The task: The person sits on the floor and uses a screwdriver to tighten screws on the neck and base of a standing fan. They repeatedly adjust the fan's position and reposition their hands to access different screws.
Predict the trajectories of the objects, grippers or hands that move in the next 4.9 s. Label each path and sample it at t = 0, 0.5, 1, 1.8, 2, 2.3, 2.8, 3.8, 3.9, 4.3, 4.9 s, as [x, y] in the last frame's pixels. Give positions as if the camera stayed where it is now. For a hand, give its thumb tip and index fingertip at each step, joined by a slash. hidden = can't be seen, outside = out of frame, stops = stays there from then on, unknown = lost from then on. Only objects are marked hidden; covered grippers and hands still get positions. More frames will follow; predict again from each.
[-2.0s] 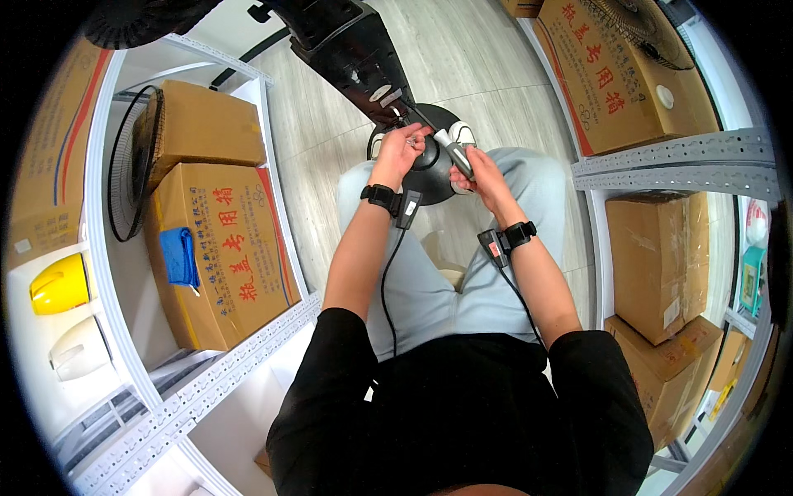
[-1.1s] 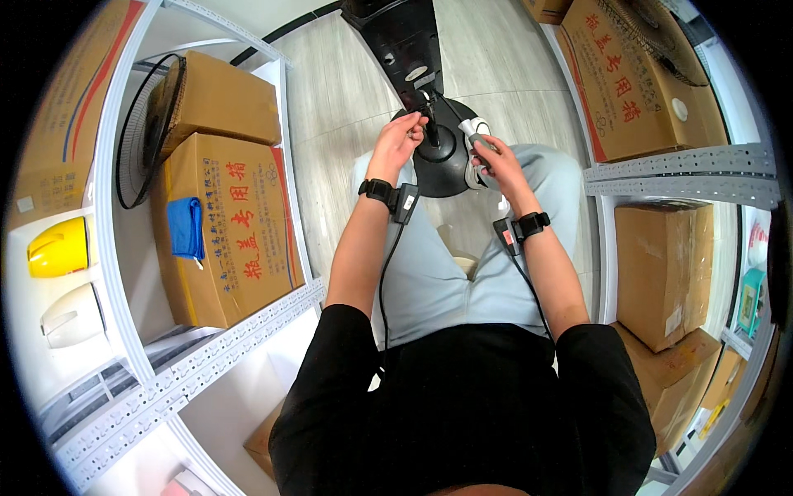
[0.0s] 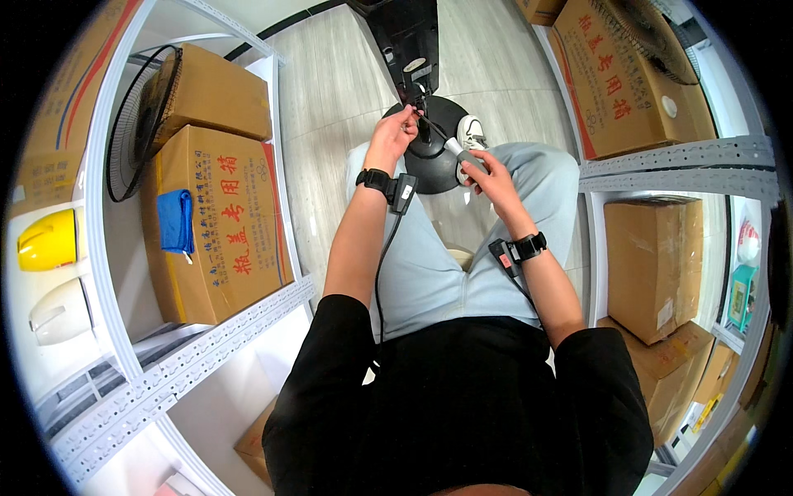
grey and white screwdriver: [457, 150] [455, 152] [445, 147] stops
left hand: [408, 106]/[414, 109] [415, 106]/[419, 113] [416, 106]/[419, 109] [400, 115]/[402, 103] [400, 110]/[397, 83] [403, 113]/[406, 86] stops
right hand: [464, 164]/[465, 155] [460, 169]/[466, 155] [448, 159]/[451, 151] [443, 158]/[449, 149] [444, 158]/[449, 149] [448, 158]/[454, 150] [454, 150]/[450, 151] stops

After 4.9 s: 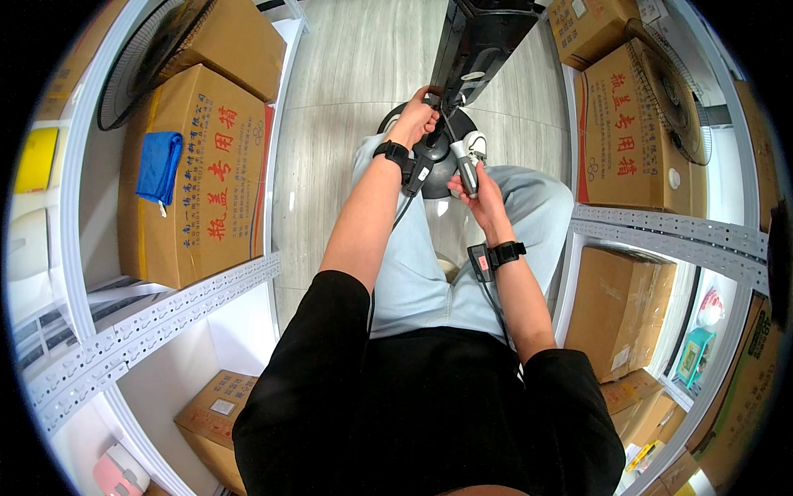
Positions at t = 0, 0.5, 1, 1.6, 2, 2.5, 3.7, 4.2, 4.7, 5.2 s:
grey and white screwdriver: [461, 154] [460, 154] [462, 153] [460, 154] [460, 154] [459, 155] [488, 147] [486, 147] [474, 146] [475, 148]
black standing fan: [477, 53] [478, 53] [478, 54] [477, 53] [476, 52] [477, 53] [468, 51] [449, 46] [431, 43] [435, 44]
left hand: [430, 112]/[434, 88] [431, 112]/[436, 88] [432, 113]/[435, 87] [431, 112]/[436, 88] [431, 112]/[436, 89] [432, 114]/[437, 89] [429, 115]/[432, 90] [423, 114]/[418, 88] [412, 114]/[409, 99] [408, 114]/[409, 114]
right hand: [472, 163]/[462, 168] [474, 162]/[461, 169] [473, 165]/[462, 170] [474, 163]/[461, 168] [477, 161]/[463, 165] [464, 167]/[462, 167] [484, 161]/[498, 156] [483, 162]/[500, 155] [477, 159]/[475, 161] [478, 157]/[480, 155]

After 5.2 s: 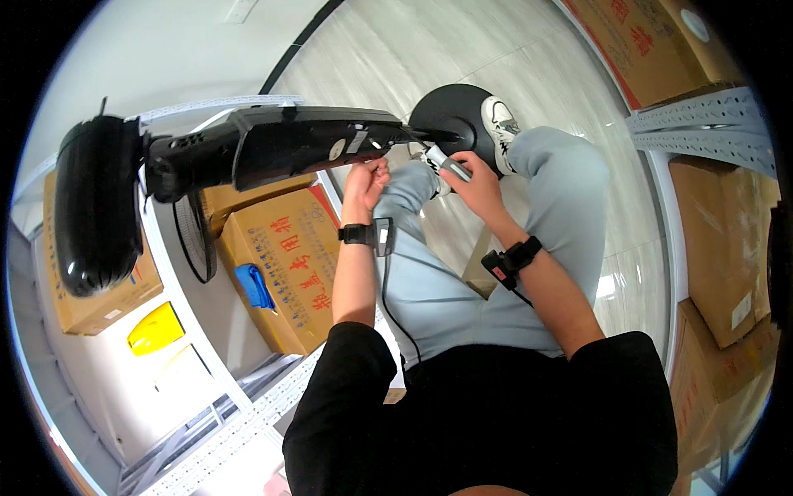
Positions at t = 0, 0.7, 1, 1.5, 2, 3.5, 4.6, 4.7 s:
grey and white screwdriver: [441, 159] [456, 169] [457, 184] [464, 184] [464, 186] [434, 143] stops
left hand: [381, 159]/[381, 160] [403, 154]/[410, 145] [400, 142]/[410, 146] [402, 141]/[415, 143] [410, 139]/[422, 142] [393, 119]/[405, 103] [418, 135]/[430, 142] [419, 135]/[429, 143]
right hand: [445, 168]/[455, 157] [460, 178]/[466, 173] [459, 200]/[472, 185] [468, 202]/[481, 183] [471, 204]/[484, 185] [441, 151]/[449, 140] stops

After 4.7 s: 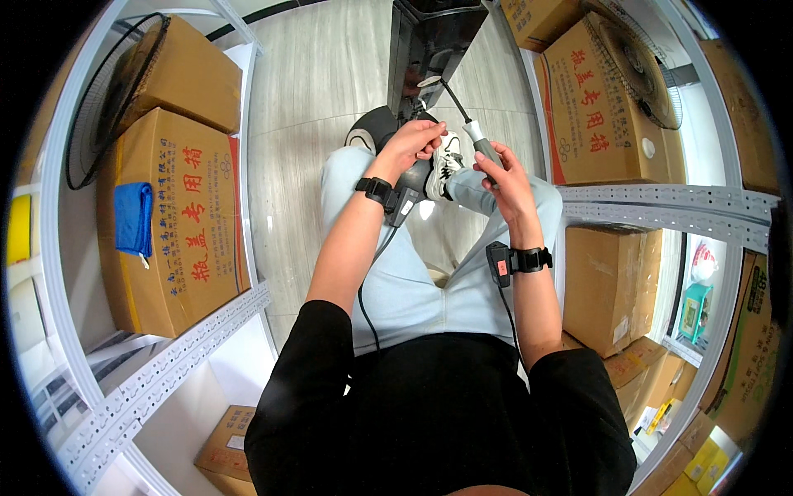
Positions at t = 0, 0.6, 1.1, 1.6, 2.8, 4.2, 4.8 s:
grey and white screwdriver: [476, 135] [476, 134] [474, 134] [472, 134] [472, 134] [472, 171] [496, 173]
left hand: [444, 124]/[445, 136] [435, 123]/[439, 134] [436, 124]/[440, 133] [434, 124]/[440, 132] [430, 121]/[437, 122] [422, 110]/[429, 120] [428, 74]/[437, 90]
right hand: [490, 146]/[483, 145] [493, 145]/[482, 148] [487, 144]/[478, 145] [484, 146]/[477, 147] [485, 141]/[474, 144] [476, 184]/[485, 175] [496, 197]/[515, 177]

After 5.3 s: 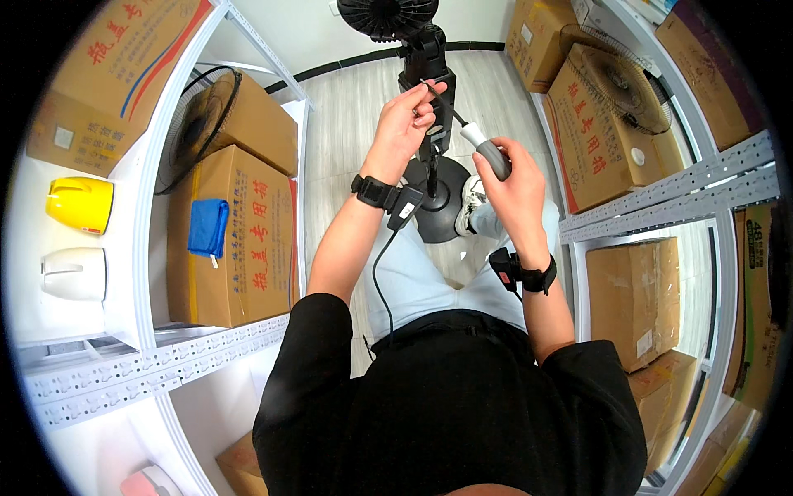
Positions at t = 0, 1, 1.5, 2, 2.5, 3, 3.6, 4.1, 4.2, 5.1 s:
grey and white screwdriver: [478, 139] [473, 118] [468, 126] [469, 125] [467, 125] [470, 124] stops
left hand: [422, 85]/[433, 83] [416, 85]/[411, 64] [414, 88]/[410, 66] [416, 87]/[411, 65] [415, 89]/[411, 67] [416, 88]/[413, 67] [396, 74]/[414, 66] stops
right hand: [480, 157]/[497, 143] [475, 135]/[492, 125] [471, 137]/[481, 125] [469, 136]/[479, 122] [483, 128]/[479, 128] [493, 128]/[479, 129] [496, 131]/[483, 131] stops

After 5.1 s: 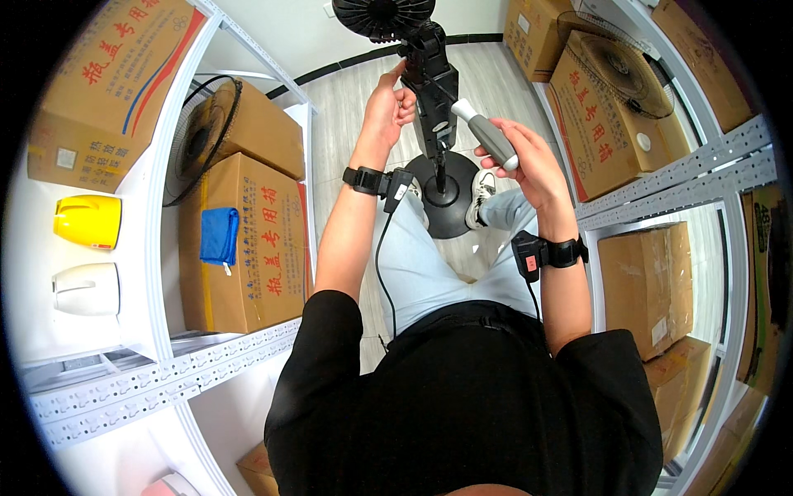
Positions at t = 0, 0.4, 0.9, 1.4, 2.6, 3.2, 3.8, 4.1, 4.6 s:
grey and white screwdriver: [471, 117] [473, 115] [474, 118] [473, 119] [471, 158] [477, 159] [487, 161] [500, 164] [512, 133]
left hand: [393, 71]/[408, 64] [394, 72]/[408, 64] [394, 71]/[411, 65] [394, 71]/[411, 65] [400, 127]/[408, 126] [409, 125]/[419, 127] [421, 129]/[427, 127] [428, 132]/[434, 130] [451, 83]/[462, 81]
right hand: [497, 123]/[486, 123] [495, 128]/[486, 125] [489, 130]/[484, 126] [483, 136]/[490, 120] [485, 179]/[489, 159] [488, 180]/[494, 160] [499, 179]/[503, 160] [516, 184]/[517, 161] [520, 157]/[527, 142]

